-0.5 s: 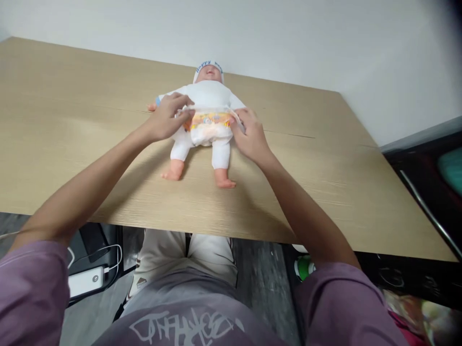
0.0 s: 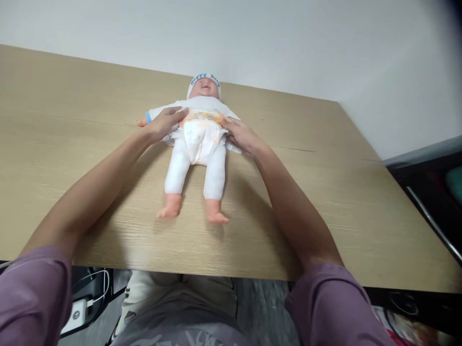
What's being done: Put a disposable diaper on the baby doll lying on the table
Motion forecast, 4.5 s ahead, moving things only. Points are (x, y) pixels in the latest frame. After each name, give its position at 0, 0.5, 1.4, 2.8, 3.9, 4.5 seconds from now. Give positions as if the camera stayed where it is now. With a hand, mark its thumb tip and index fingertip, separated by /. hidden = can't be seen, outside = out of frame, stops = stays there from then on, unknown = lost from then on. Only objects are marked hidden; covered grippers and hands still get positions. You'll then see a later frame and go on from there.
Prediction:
white disposable diaper: (202, 136) (207, 153) (207, 168) (208, 161) (194, 159) (204, 166)
left hand: (193, 107)/(184, 122) (193, 123)/(180, 140) (233, 161)/(229, 147) (215, 129)/(211, 122) (166, 152)/(161, 147) (165, 139)/(163, 132)
right hand: (213, 117)/(213, 123) (232, 138)/(234, 140) (243, 156)/(252, 167) (230, 165)/(216, 140) (175, 151)/(175, 133) (181, 152)/(183, 160)

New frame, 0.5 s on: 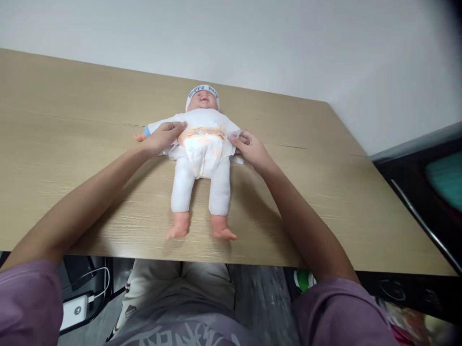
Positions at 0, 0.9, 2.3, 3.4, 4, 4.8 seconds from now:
white disposable diaper: (204, 150) (204, 164) (205, 156) (192, 156) (201, 162) (199, 164)
left hand: (190, 121)/(178, 138) (229, 156)/(224, 144) (210, 125)/(206, 119) (165, 150)/(160, 145) (163, 137)/(162, 130) (190, 127)/(189, 128)
right hand: (226, 135)/(229, 137) (238, 153)/(246, 163) (225, 158)/(212, 137) (173, 148)/(173, 130) (179, 148)/(181, 156) (177, 142)/(193, 141)

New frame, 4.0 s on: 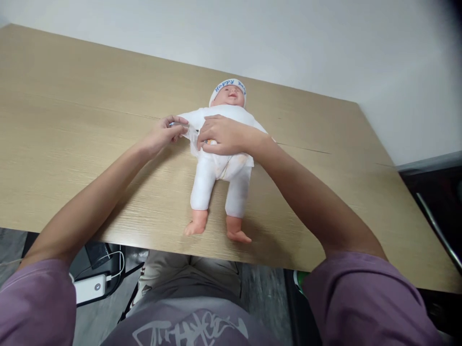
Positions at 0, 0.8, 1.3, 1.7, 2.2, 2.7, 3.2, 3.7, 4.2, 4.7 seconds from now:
white disposable diaper: (222, 161) (222, 163) (220, 158) (218, 154) (227, 155) (226, 151) (226, 152) (225, 154) stops
left hand: (186, 132)/(185, 125) (217, 124)/(215, 125) (217, 132)/(206, 130) (211, 122)/(202, 122) (217, 182)/(206, 176) (216, 173)/(209, 171) (214, 173)/(200, 160) (216, 174)/(208, 166) (222, 171)/(213, 164) (223, 173)/(213, 169)
right hand: (203, 145)/(204, 154) (202, 139)/(218, 139) (211, 130)/(217, 138) (230, 134)/(220, 127) (232, 185)/(232, 182) (226, 180)/(224, 176) (228, 177)/(241, 167) (231, 173)/(239, 171) (230, 175)/(233, 175) (229, 172)/(235, 183)

